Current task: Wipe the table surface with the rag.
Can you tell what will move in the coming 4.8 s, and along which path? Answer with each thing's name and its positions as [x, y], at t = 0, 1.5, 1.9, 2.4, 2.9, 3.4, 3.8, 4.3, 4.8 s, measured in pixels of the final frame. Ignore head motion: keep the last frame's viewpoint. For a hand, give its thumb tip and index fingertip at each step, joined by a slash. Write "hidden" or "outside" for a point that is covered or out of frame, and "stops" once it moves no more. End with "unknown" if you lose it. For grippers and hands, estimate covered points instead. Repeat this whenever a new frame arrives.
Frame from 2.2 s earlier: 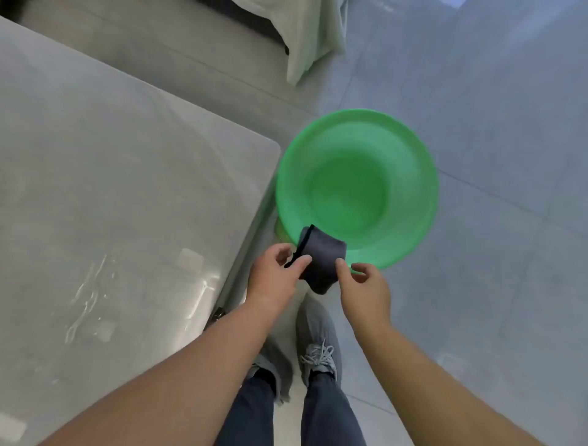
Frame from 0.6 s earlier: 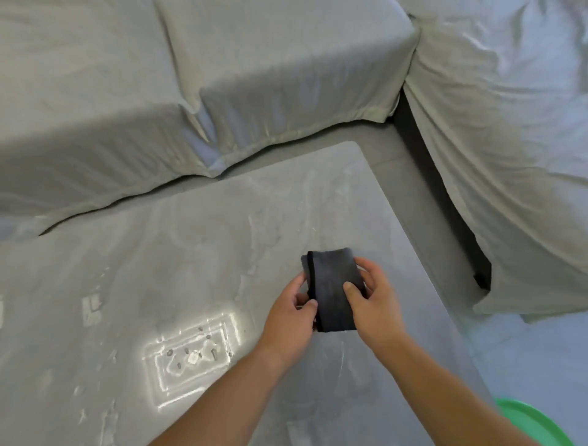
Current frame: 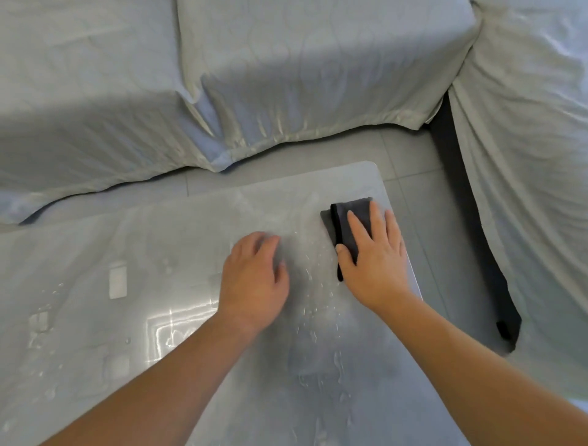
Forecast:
folded dark gray rag: [354, 234] [289, 227] [326, 243] [321, 244] [356, 214] [372, 266] [372, 267] [299, 282] [319, 334]
left hand: [279, 260]/[276, 236] [259, 288]/[235, 251] [262, 288]/[235, 251] [258, 288]/[235, 251] [265, 290]/[237, 252] [262, 295]/[239, 257] [276, 371]/[252, 320] [287, 385]/[251, 322] [295, 395]/[251, 322]
right hand: [342, 244]/[354, 212] [280, 255]/[269, 224] [317, 266]/[309, 234] [312, 265]/[303, 236] [341, 227]/[341, 198] [353, 280]/[357, 245] [351, 280]/[359, 245] [291, 308]/[282, 274] [320, 364]/[301, 331]

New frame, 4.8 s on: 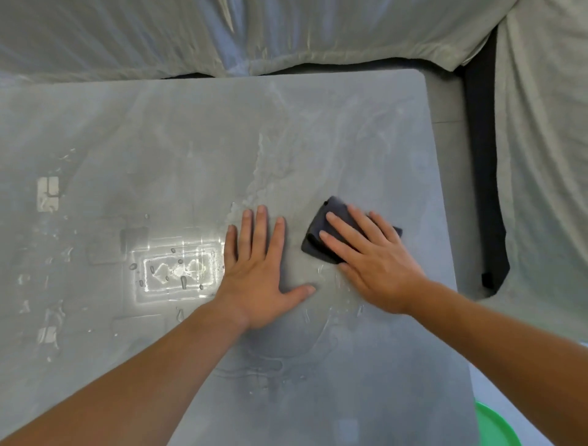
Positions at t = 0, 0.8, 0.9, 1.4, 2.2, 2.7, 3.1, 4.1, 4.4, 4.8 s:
folded dark gray rag: [343, 235] [382, 284] [411, 259] [423, 267] [392, 299] [424, 321] [444, 384] [369, 363] [324, 383] [316, 360]
left hand: [316, 282]/[278, 213] [316, 289]/[278, 215] [317, 290]/[277, 215] [310, 308]/[292, 256] [306, 368]/[294, 308] [316, 396]/[297, 331] [327, 418]/[291, 334] [273, 370]/[266, 333] [261, 353]/[262, 317] [253, 361]/[257, 319]
right hand: [340, 262]/[325, 231] [366, 302]/[369, 266] [395, 268]/[406, 236] [400, 270]/[420, 241] [377, 316]/[381, 279] [403, 334]/[414, 300] [426, 399]/[438, 361] [346, 377]/[359, 340] [309, 407]/[308, 368] [305, 387]/[302, 347]

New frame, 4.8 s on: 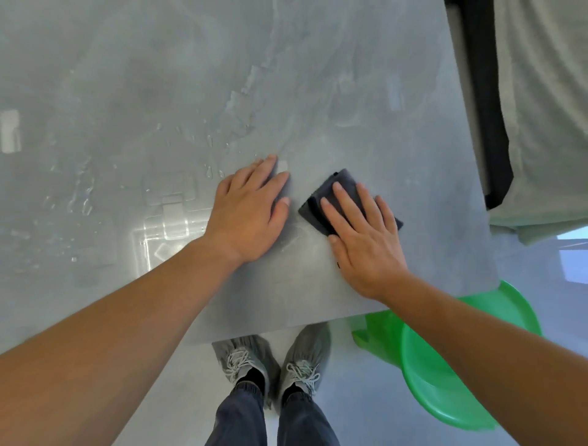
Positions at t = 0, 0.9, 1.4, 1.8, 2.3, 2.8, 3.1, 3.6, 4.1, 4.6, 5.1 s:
folded dark gray rag: [343, 209] [320, 143] [320, 88] [308, 15] outside outside [265, 33] [296, 34] [299, 53] [302, 120] [287, 176]
left hand: [285, 196]/[284, 174] [263, 151]/[255, 122] [258, 89]/[242, 51] [256, 64]/[232, 36] [255, 64]/[232, 36] [246, 76]/[224, 42] [234, 93]/[210, 63] [242, 110]/[207, 62] [233, 163]/[214, 125] [231, 207]/[214, 165] [239, 238]/[221, 189]
right hand: [334, 234]/[328, 200] [308, 166]/[305, 133] [310, 109]/[305, 79] [299, 40]/[292, 9] [277, 5]/outside outside [269, 59]/[251, 39] [295, 58]/[284, 30] [293, 73]/[287, 42] [299, 144]/[291, 112] [286, 203]/[274, 172]

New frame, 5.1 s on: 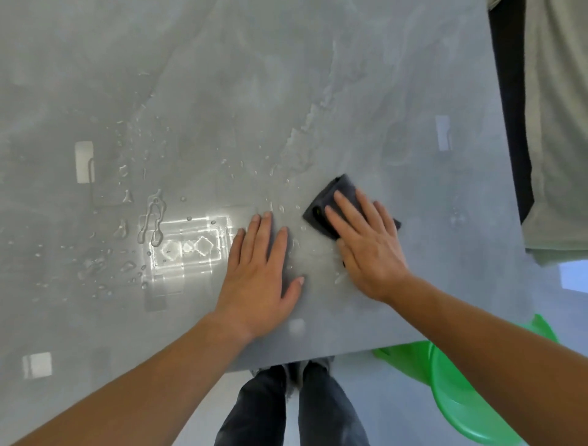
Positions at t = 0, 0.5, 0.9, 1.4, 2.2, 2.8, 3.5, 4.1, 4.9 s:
folded dark gray rag: [345, 212] [365, 261] [356, 294] [318, 314] [290, 265] [296, 208] [292, 141] [300, 122] [245, 24]
left hand: [303, 272]/[284, 223] [305, 298]/[279, 248] [293, 303]/[273, 260] [266, 306]/[256, 264] [230, 293]/[229, 261] [227, 288]/[224, 249] [244, 194]/[228, 154] [236, 148]/[221, 110] [231, 135]/[215, 101]
right hand: [343, 238]/[330, 207] [363, 286]/[353, 253] [344, 321]/[339, 290] [310, 335]/[295, 304] [274, 283]/[271, 246] [283, 224]/[278, 190] [276, 161]/[271, 127] [294, 143]/[282, 117] [235, 48]/[226, 17]

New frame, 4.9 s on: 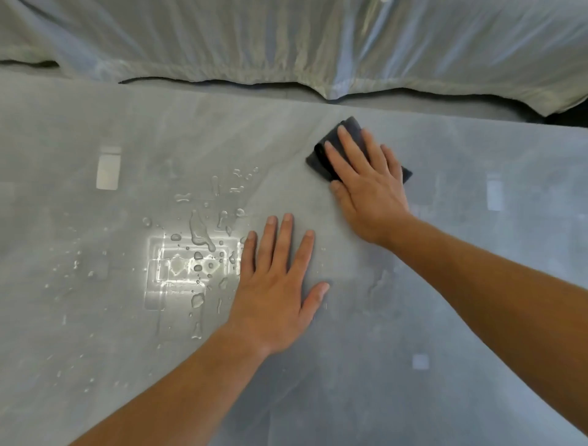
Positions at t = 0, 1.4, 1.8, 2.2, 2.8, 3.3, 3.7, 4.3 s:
folded dark gray rag: [352, 156] [342, 279] [324, 326] [322, 350] [309, 405] outside outside [267, 387]
left hand: [322, 278]/[306, 231] [296, 316]/[271, 266] [282, 385]/[252, 333] [263, 405]/[245, 350] outside/[218, 441] outside outside [157, 443]/[148, 390]
right hand: [337, 178]/[331, 143] [341, 305]/[321, 272] [319, 358]/[301, 322] [314, 384]/[298, 346] [306, 430]/[292, 390] outside/[308, 445] outside [252, 404]/[256, 362]

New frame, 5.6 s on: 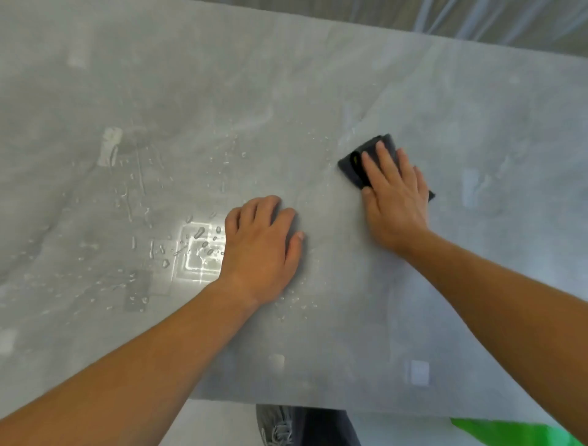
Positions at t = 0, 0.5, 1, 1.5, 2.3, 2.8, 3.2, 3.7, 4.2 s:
folded dark gray rag: [379, 171] [397, 106] [394, 63] [355, 44] [348, 74] [326, 134] [327, 139] [314, 209] [308, 263]
left hand: [295, 232]/[288, 220] [316, 140]/[303, 111] [314, 127]/[301, 107] [310, 124]/[300, 106] [294, 148]/[278, 115] [286, 181]/[271, 153] [270, 220]/[255, 188] [260, 267]/[249, 229] [253, 298]/[243, 251]
right hand: [368, 186]/[366, 154] [384, 120]/[385, 89] [378, 75]/[381, 47] [342, 62]/[339, 33] [337, 98]/[334, 67] [321, 160]/[313, 127] [321, 165]/[311, 131] [306, 237]/[298, 202] [298, 290]/[293, 252]

